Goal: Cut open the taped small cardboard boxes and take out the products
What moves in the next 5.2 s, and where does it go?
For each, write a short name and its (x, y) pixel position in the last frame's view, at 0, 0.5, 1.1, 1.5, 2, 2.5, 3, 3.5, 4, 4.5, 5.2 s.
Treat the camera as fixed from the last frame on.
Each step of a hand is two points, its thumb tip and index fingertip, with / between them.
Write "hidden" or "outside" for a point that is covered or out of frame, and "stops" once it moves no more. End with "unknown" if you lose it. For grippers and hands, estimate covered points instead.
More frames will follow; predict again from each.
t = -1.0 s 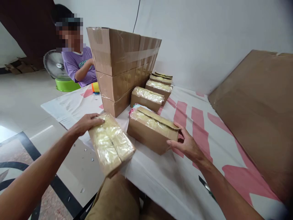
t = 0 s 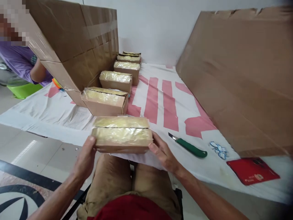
small taped cardboard box: (122, 134) (151, 134) (145, 135) (145, 135) (148, 135) (150, 138) (152, 138) (152, 140) (152, 140) (148, 138) (152, 138)
green utility knife: (189, 146) (187, 145) (155, 132) (157, 131) (204, 148) (190, 148) (190, 148) (195, 147) (201, 145) (145, 121) (153, 122)
left hand: (95, 133)/(101, 132) (127, 131)/(124, 119) (125, 133)/(129, 121) (125, 134)/(129, 121) (127, 134)/(119, 118) (126, 142)/(119, 135) (129, 137)/(125, 129) (129, 137)/(125, 131) (126, 130)/(122, 131) stops
right hand: (147, 142)/(142, 128) (189, 149)/(187, 143) (160, 133)/(161, 133) (161, 132)/(169, 135) (211, 151)/(204, 147) (186, 149)/(180, 139) (174, 148)/(172, 137) (189, 147)/(182, 140) (206, 149)/(199, 142) (146, 124)/(138, 122) (154, 126)/(155, 129)

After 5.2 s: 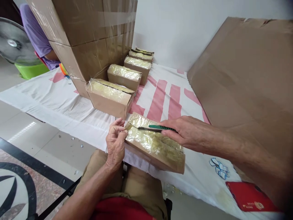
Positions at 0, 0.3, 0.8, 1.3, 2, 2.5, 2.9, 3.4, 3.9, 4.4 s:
small taped cardboard box: (154, 144) (156, 144) (157, 144) (156, 144) (153, 148) (155, 147) (155, 140) (162, 118) (166, 119) (166, 119)
green utility knife: (158, 128) (169, 129) (161, 130) (198, 149) (194, 160) stops
white Super Meal pouch: hidden hidden hidden hidden (150, 140) (150, 140) (152, 139) outside (185, 148) hidden
left hand: (126, 130)/(124, 132) (127, 129)/(126, 129) (128, 129)/(128, 130) (128, 134)/(126, 131) (129, 149)/(122, 146) (129, 149)/(126, 145) (139, 150)/(129, 131) (152, 128)/(146, 116) (163, 146)/(155, 127) unknown
right hand: (159, 132)/(158, 135) (173, 130)/(167, 135) (164, 134)/(161, 139) (199, 151)/(193, 144) (184, 130)/(177, 126) (161, 133)/(160, 132) (161, 136)/(161, 139) outside (221, 139)/(210, 134) unknown

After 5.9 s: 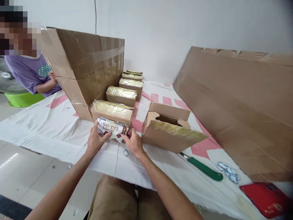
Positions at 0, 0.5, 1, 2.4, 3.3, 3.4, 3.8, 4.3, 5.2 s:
small taped cardboard box: (168, 130) (168, 130) (163, 132) (161, 137) (164, 138) (164, 139) (162, 138) (155, 133) (158, 134)
left hand: (109, 132)/(98, 120) (110, 127)/(99, 116) (143, 140)/(138, 124) (155, 161)/(157, 151) (165, 176)/(167, 164) (165, 174)/(166, 164) (159, 170)/(163, 159) (158, 166)/(162, 159) (160, 166)/(164, 162)
right hand: (122, 134)/(126, 134) (124, 134)/(126, 132) (182, 135)/(178, 134) (156, 160)/(155, 156) (164, 165)/(161, 170) (165, 166)/(162, 171) (168, 165)/(166, 171) (162, 162)/(161, 168) (167, 162)/(166, 170)

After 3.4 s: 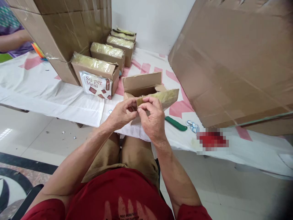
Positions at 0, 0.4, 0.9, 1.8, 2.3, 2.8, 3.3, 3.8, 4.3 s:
small taped cardboard box: (146, 95) (145, 94) (140, 90) (142, 92) (141, 91) stops
left hand: (140, 113)/(143, 106) (137, 111)/(141, 104) (136, 111)/(141, 105) (138, 109)/(142, 107) (136, 109)/(141, 107) (139, 108)/(143, 105) (137, 108)/(143, 107) (136, 104)/(139, 102) (135, 103)/(140, 102)
right hand: (141, 108)/(138, 111) (143, 106)/(141, 110) (140, 107)/(139, 111) (144, 107)/(142, 111) (146, 105)/(144, 109) (139, 105)/(140, 107) (143, 104)/(142, 109) stops

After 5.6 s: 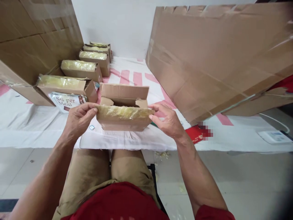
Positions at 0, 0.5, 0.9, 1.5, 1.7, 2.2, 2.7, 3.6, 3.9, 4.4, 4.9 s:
small taped cardboard box: (124, 110) (127, 113) (127, 115) (122, 109) (122, 108) (122, 108) (120, 110) stops
left hand: (99, 109)/(99, 109) (108, 121)/(109, 117) (124, 134)/(128, 132) (113, 109)/(115, 120) (114, 110)/(114, 119) (114, 113)/(116, 119) (112, 114)/(116, 122) (112, 110)/(115, 120) (112, 112)/(115, 122) (112, 116)/(116, 122) (113, 115)/(117, 123)
right hand: (151, 115)/(146, 108) (145, 122)/(140, 120) (140, 123)/(136, 122) (125, 118)/(117, 116) (123, 118)/(116, 116) (121, 117)/(116, 117) (117, 109)/(116, 116) (115, 107)/(114, 115) (117, 108)/(116, 114) (119, 108)/(118, 113) (115, 108)/(118, 113)

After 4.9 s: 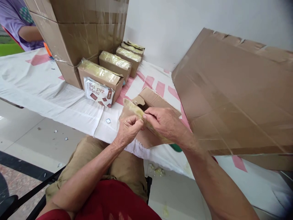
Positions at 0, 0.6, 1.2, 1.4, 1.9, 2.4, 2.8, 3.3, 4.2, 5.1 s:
scrap of clear yellowish tape: (138, 114) (136, 126) (162, 175) (177, 178) (157, 187) (161, 175) (155, 186) (157, 179) hidden hidden
left hand: (142, 120)/(142, 130) (132, 128)/(134, 136) (162, 176)/(159, 170) (155, 173)/(158, 167) (158, 182)/(153, 177) (156, 167)/(151, 162) (161, 180)/(151, 177) (158, 176)/(154, 176) (126, 123)/(122, 123) (136, 117)/(135, 107)
right hand: (146, 114)/(144, 120) (157, 104)/(154, 112) (166, 168)/(167, 176) (180, 177)/(177, 182) (167, 188)/(160, 184) (163, 177)/(164, 180) (162, 186)/(156, 183) (160, 182)/(158, 183) (155, 139)/(155, 129) (159, 126)/(151, 123)

